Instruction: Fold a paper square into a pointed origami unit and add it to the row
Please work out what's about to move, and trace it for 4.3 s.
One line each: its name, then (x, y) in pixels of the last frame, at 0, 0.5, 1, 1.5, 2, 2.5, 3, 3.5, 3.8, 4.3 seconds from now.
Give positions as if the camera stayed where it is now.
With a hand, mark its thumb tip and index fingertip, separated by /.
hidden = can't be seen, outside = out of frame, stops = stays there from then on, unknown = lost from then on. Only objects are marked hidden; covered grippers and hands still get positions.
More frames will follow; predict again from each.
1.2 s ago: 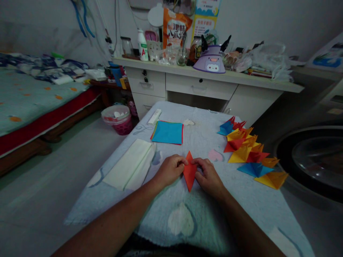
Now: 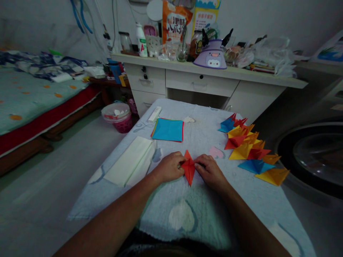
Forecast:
red folded origami paper: (189, 168) (189, 167) (189, 168) (190, 168) (189, 168) (189, 167) (189, 168) (190, 165) (195, 164) (197, 165)
left hand: (181, 168)/(187, 168) (183, 164)/(188, 151) (187, 165)/(191, 162) (187, 165)/(191, 161) (183, 164)/(191, 163) (181, 167)/(193, 163) (181, 170)/(191, 161) (182, 172)/(192, 160) (185, 167)/(194, 159) (192, 169)/(195, 159)
right hand: (195, 164)/(192, 165) (194, 163)/(194, 162) (191, 165)/(192, 162) (197, 164)/(196, 161) (199, 168)/(195, 162) (196, 166)/(194, 164) (200, 174)/(189, 164) (195, 165)/(188, 163) (198, 162)/(192, 159) (201, 162)/(195, 158)

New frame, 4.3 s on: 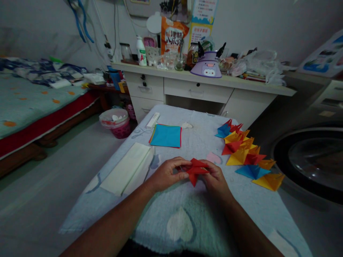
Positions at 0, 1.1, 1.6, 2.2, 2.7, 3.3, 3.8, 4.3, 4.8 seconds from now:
left hand: (190, 175)/(193, 165) (192, 173)/(195, 167) (189, 169)/(191, 168) (188, 171)/(194, 166) (190, 174)/(191, 171) (185, 170)/(189, 164) (186, 170)/(189, 167) (191, 167)/(189, 164) (191, 167)/(189, 171)
right hand: (199, 168)/(193, 164) (198, 167)/(194, 166) (196, 167)/(193, 166) (197, 167)/(202, 161) (194, 172)/(197, 169) (197, 170)/(199, 167) (195, 169)/(200, 163) (194, 170)/(193, 172) (191, 173)/(186, 169)

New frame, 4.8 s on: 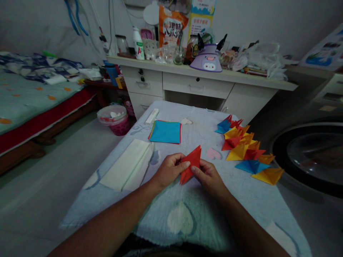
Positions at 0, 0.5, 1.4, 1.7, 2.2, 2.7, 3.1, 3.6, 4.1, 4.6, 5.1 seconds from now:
red folded origami paper: (191, 164) (192, 168) (193, 163) (185, 159) (185, 164) (188, 165) (188, 169) stops
left hand: (191, 163)/(188, 166) (193, 170)/(189, 171) (189, 164)/(185, 165) (182, 154)/(174, 142) (189, 161)/(187, 161) (187, 161)/(182, 148) (184, 164)/(187, 163) (187, 170)/(188, 168) (187, 175)/(189, 171) (189, 175)/(190, 170) (186, 175)/(191, 169)
right hand: (191, 168)/(186, 164) (194, 166)/(191, 165) (203, 160)/(204, 163) (196, 165)/(199, 168) (191, 168)/(193, 169) (194, 162)/(194, 169) (194, 166)/(193, 169) (193, 167)/(186, 160) (192, 168)/(187, 154) (194, 170)/(186, 158) (193, 163)/(186, 153)

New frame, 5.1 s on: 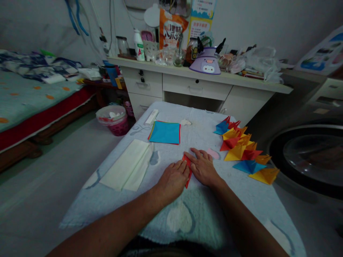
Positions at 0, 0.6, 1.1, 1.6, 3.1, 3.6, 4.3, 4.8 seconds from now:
red folded origami paper: (188, 169) (186, 169) (187, 168) (186, 169) (187, 168) (186, 162) (188, 169) (186, 170)
left hand: (184, 175)/(190, 169) (184, 171)/(189, 166) (182, 169)/(189, 165) (181, 167)/(189, 165) (184, 166)/(183, 162) (184, 157)/(183, 154) (185, 163)/(188, 163) (180, 170)/(183, 167)
right hand: (192, 164)/(185, 153) (189, 163)/(191, 149) (182, 179)/(191, 149) (181, 188)/(188, 152) (190, 168)/(190, 159) (195, 163)/(193, 155) (193, 168)/(189, 165) (191, 167)/(188, 166)

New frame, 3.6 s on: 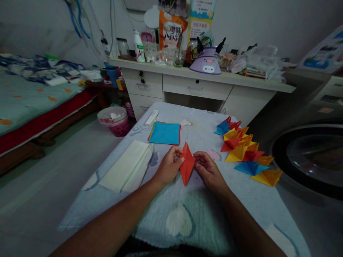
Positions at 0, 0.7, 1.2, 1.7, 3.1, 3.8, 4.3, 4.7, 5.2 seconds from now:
red folded origami paper: (186, 163) (188, 171) (186, 171) (186, 170) (187, 172) (187, 170) (185, 171) (183, 172) (181, 170)
left hand: (184, 159)/(183, 155) (185, 164)/(188, 164) (180, 172)/(183, 169) (181, 167)/(181, 165) (182, 167)/(190, 160) (182, 167)/(186, 161) (182, 164)/(184, 165) (187, 160)/(186, 163) (178, 163)/(182, 156)
right hand: (195, 164)/(193, 156) (193, 169)/(190, 167) (191, 168)/(189, 168) (191, 166)/(192, 166) (189, 165)/(193, 154) (191, 168)/(193, 165) (190, 169)/(190, 167) (186, 172)/(184, 165) (190, 167)/(189, 164)

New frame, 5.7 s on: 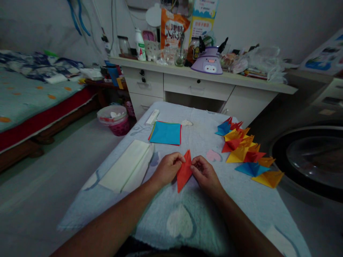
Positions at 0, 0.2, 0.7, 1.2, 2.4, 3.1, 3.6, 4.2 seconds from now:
red folded origami paper: (184, 171) (185, 171) (184, 172) (183, 170) (185, 163) (185, 163) (185, 167) (186, 170)
left hand: (181, 163)/(184, 163) (184, 164)/(187, 163) (179, 167)/(184, 168) (174, 170)/(183, 168) (180, 167)/(179, 167) (176, 167)/(179, 162) (180, 165)/(182, 162) (183, 169)/(184, 169)
right hand: (190, 166)/(192, 167) (190, 167)/(191, 167) (192, 174)/(186, 169) (190, 173)/(187, 173) (186, 167)/(191, 166) (190, 168)/(190, 164) (195, 174)/(188, 172) (191, 169)/(190, 166)

